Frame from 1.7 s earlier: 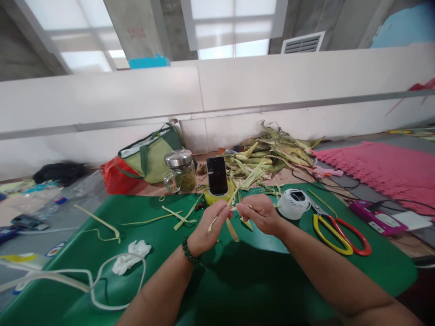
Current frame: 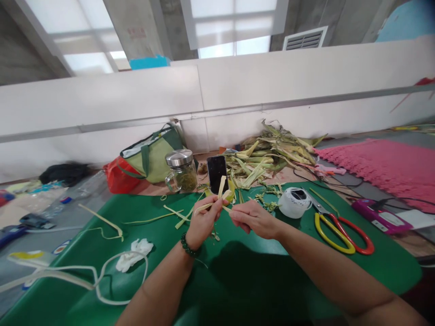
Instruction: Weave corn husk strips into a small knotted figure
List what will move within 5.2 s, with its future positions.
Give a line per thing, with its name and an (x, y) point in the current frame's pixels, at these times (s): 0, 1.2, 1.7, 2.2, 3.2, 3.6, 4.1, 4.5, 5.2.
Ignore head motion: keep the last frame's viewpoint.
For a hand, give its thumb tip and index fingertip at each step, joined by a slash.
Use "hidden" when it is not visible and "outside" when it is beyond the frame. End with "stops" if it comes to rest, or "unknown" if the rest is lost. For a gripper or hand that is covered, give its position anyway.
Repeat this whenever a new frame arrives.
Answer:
knotted pale corn husk strips: (220, 200) (210, 194) (215, 195) (217, 196) (218, 195) stops
left hand: (224, 198)/(227, 206) (213, 191)/(212, 187) (221, 198)/(218, 195) (221, 201)/(216, 201) (215, 205)/(220, 203) (223, 202)/(224, 208) (223, 206)/(223, 219) (222, 203)/(224, 212) (224, 204)/(225, 211)
right hand: (229, 213)/(240, 228) (252, 216)/(243, 216) unknown

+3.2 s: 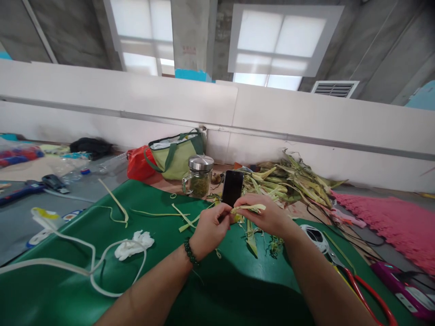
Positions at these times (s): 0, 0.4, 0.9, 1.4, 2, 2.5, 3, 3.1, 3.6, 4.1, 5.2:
left hand: (231, 218)/(236, 218) (241, 218)/(240, 224) (237, 221)/(234, 235) (239, 218)/(238, 228) (241, 220)/(239, 228) (245, 221)/(243, 229) (245, 215)/(239, 228) (243, 217)/(237, 229) (240, 211)/(235, 211) (234, 206)/(226, 207) (238, 208)/(236, 233)
right hand: (236, 209)/(235, 212) (238, 210)/(236, 215) (240, 217)/(247, 225) (237, 208)/(244, 215) (237, 210)/(248, 218) (236, 211)/(246, 223) (248, 200)/(243, 199) (242, 206)/(241, 210) (236, 206)/(247, 221) (237, 201)/(238, 215) (237, 203)/(243, 216)

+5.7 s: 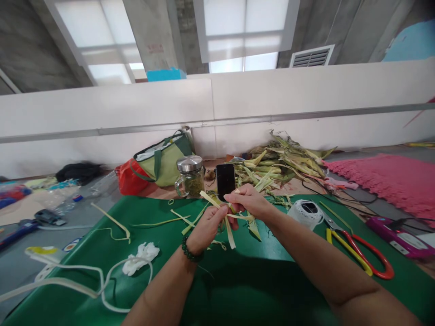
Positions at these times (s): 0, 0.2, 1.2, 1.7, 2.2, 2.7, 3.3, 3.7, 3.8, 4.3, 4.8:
knotted pale corn husk strips: (225, 210) (226, 211) (220, 205) (230, 212) (231, 218) (220, 202) (217, 200) (213, 200) (213, 199) (216, 203) (218, 205)
left hand: (230, 204)/(235, 227) (228, 203)/(234, 221) (222, 197)/(230, 213) (225, 219)/(233, 216) (227, 205)/(240, 217) (223, 198)/(226, 202) (218, 197)/(219, 202) (216, 194)/(213, 205) (215, 193)/(215, 204) (218, 197)/(221, 206) (221, 202)/(221, 213)
right hand: (222, 196)/(237, 209) (223, 194)/(238, 208) (232, 179)/(235, 197) (232, 192)/(232, 191) (231, 199)/(231, 196) (233, 178)/(235, 184) (220, 208)/(224, 214) (222, 198)/(222, 195) (222, 196)/(222, 197) (223, 194)/(224, 196) (224, 189)/(231, 201)

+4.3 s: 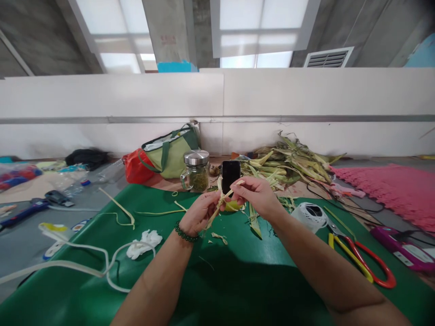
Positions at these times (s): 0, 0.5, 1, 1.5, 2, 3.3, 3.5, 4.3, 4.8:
left hand: (225, 191)/(227, 201) (228, 196)/(227, 208) (231, 195)/(228, 198) (224, 197)/(224, 199) (219, 205)/(212, 184) (218, 199)/(218, 177) (220, 200)/(220, 178) (227, 201)/(233, 194) (227, 199)/(230, 208)
right hand: (231, 188)/(231, 191) (231, 184)/(237, 196) (232, 196)/(233, 192) (233, 197)/(238, 200) (232, 206)/(231, 213) (232, 199)/(231, 197) (229, 201)/(228, 203) (231, 201)/(231, 209) (230, 198)/(231, 205)

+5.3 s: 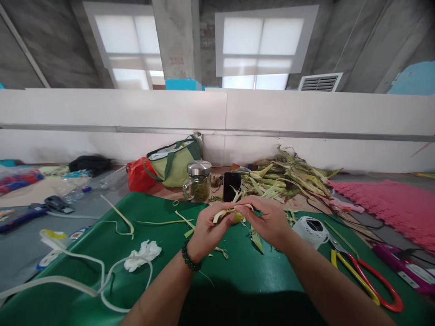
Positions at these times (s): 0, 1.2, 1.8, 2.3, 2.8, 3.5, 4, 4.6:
knotted pale corn husk strips: (230, 211) (228, 210) (225, 205) (226, 208) (228, 199) (230, 206) (222, 205) (223, 204)
left hand: (235, 215)/(238, 208) (231, 212)/(234, 210) (228, 211)/(231, 197) (226, 205)/(235, 204) (221, 205)/(225, 197) (233, 210)/(232, 219) (232, 209)/(231, 200) (227, 205)/(229, 204)
right hand: (237, 207)/(235, 210) (229, 234)/(232, 240) (231, 226)/(228, 230) (243, 202)/(241, 208) (239, 200)/(243, 207) (243, 193)/(246, 203) (232, 204)/(238, 213) (236, 200)/(239, 208)

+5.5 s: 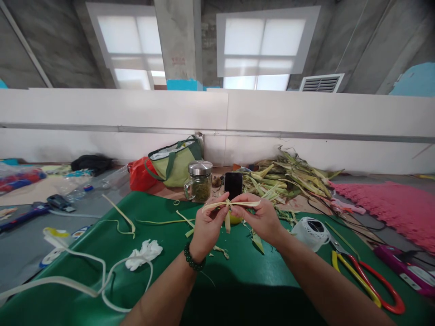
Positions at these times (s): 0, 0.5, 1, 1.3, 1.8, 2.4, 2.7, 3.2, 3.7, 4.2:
left hand: (232, 206)/(232, 196) (228, 209)/(236, 202) (233, 204)/(226, 223) (232, 203)/(232, 214) (234, 217)/(235, 228) (234, 214)/(240, 207) (231, 206)/(238, 206) (233, 206)/(238, 205) (240, 215)/(243, 217) (233, 206)/(234, 213)
right hand: (232, 207)/(231, 206) (232, 213)/(229, 215) (230, 211)/(240, 222) (236, 213)/(241, 220) (229, 218)/(226, 220) (234, 213)/(228, 216) (237, 212)/(232, 215) (229, 213)/(229, 217) (231, 205)/(243, 214) (235, 211)/(244, 216)

